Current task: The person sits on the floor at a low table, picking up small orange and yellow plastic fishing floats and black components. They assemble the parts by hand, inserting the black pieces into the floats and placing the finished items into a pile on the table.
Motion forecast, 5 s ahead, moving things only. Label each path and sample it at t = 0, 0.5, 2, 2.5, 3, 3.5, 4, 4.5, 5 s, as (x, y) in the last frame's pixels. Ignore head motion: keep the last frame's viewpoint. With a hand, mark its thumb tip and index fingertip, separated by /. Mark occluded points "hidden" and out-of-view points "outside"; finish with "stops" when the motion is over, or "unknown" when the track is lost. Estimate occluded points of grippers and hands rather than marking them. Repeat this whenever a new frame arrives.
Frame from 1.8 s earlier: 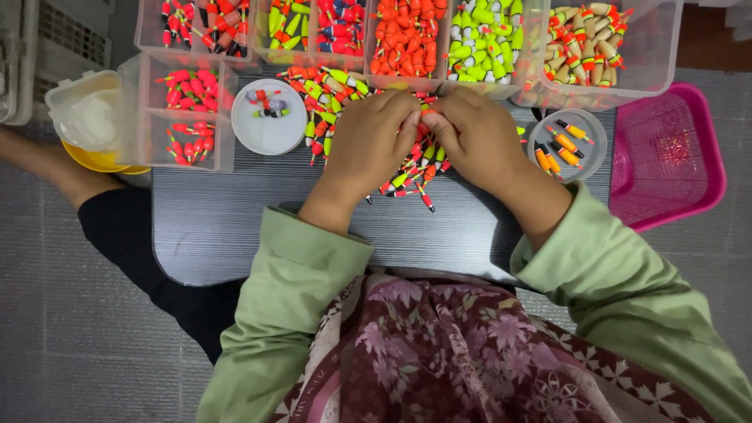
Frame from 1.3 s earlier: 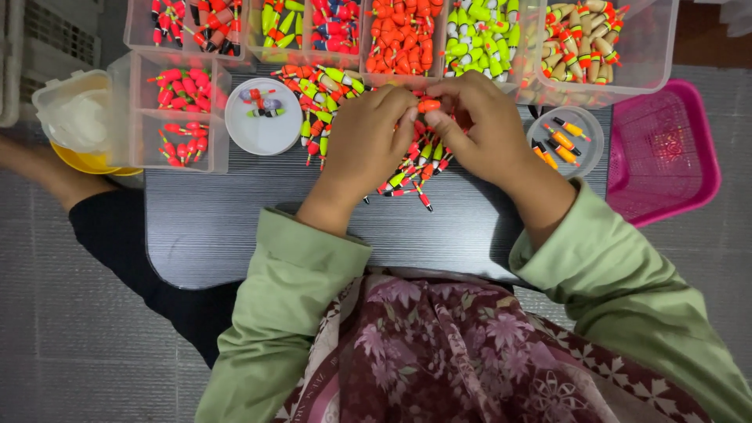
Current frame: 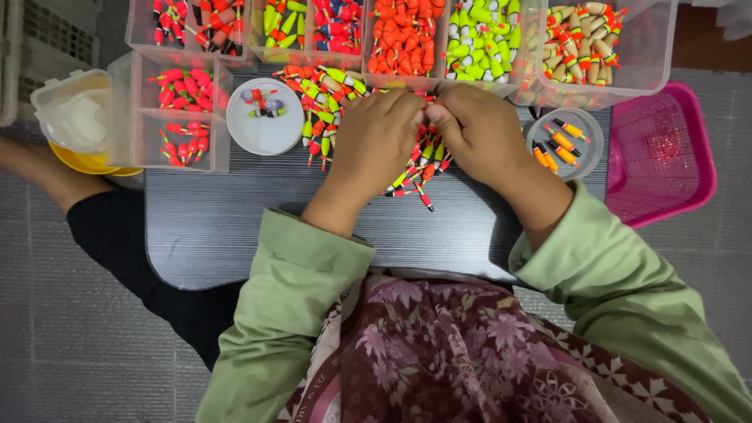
orange fishing float: hidden hidden (451, 127) (435, 124) (431, 116) (436, 110) (434, 110) (432, 107) (408, 148)
left hand: (417, 113)/(417, 113) (414, 108)/(413, 114) (396, 76)/(373, 49) (425, 122)/(421, 113) (419, 119)/(423, 113) (421, 115)/(421, 109) (419, 114)/(419, 109) (421, 117)/(420, 109) (393, 149)/(387, 157)
right hand: (435, 108)/(443, 121) (436, 114)/(430, 98) (446, 138)/(449, 119) (435, 132)/(436, 114) (436, 114)/(438, 115) (428, 119)/(434, 95) (430, 116)/(435, 104) (434, 108)/(436, 107) (403, 157)/(417, 150)

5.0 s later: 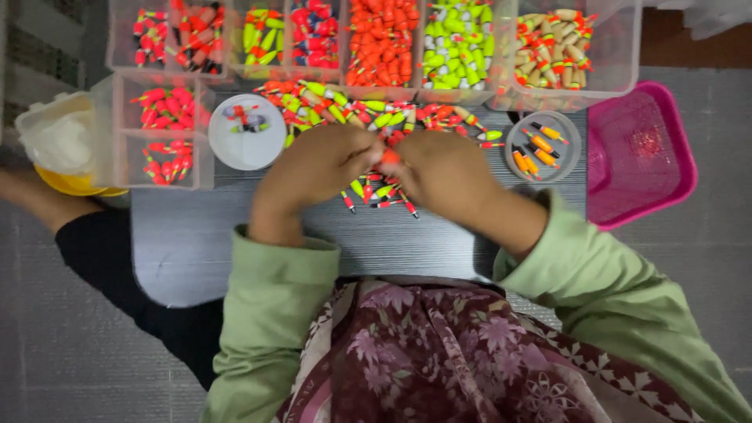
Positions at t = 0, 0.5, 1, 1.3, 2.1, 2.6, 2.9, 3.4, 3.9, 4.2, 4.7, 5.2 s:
orange fishing float: (389, 157) (372, 187) (394, 141) (396, 130) hidden hidden hidden hidden hidden hidden hidden hidden
orange fishing float: hidden hidden hidden hidden hidden (436, 129) (429, 130) (406, 125) (392, 133) (397, 126) (401, 123) (407, 119)
left hand: (374, 159)/(369, 166) (358, 179)/(354, 195) (384, 141)/(381, 156) (380, 131)/(383, 135) (325, 90)/(329, 83) (354, 105)/(359, 101) (367, 122)/(372, 122) (386, 147)/(387, 128) (397, 138)/(400, 126) (394, 130)/(398, 116) (397, 131)/(392, 121) (398, 134)/(394, 127)
right hand: (384, 166)/(399, 158) (374, 195)/(387, 187) (392, 146)/(400, 144) (399, 139)/(399, 124) (456, 88)/(433, 81) (434, 143)/(437, 121) (438, 136)/(438, 116) (418, 134)/(422, 119) (407, 131)/(408, 140) (410, 122)/(414, 135) (410, 118)/(410, 131) (418, 114)/(413, 136)

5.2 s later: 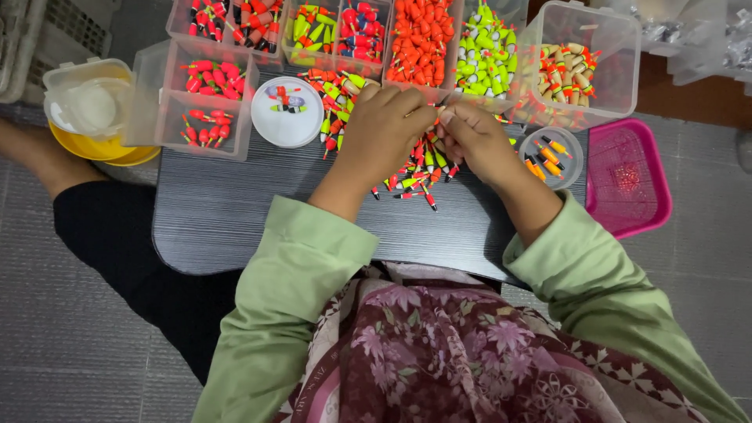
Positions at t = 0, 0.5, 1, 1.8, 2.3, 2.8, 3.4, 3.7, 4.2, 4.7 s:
left hand: (432, 125)/(429, 119) (433, 127)/(432, 113) (421, 122)/(414, 96) (321, 86)/(330, 65) (332, 97)/(329, 73) (346, 102)/(336, 83) (421, 125)/(423, 105) (418, 124)/(425, 107) (430, 118)/(432, 117) (434, 120)/(430, 112)
right hand: (446, 114)/(439, 134) (446, 112)/(438, 133) (458, 100)/(450, 124) (445, 109)/(429, 98) (435, 126)/(423, 114) (427, 135)/(414, 124) (425, 141)/(428, 123) (430, 124)/(430, 113) (438, 121)/(432, 125) (442, 116)/(436, 128)

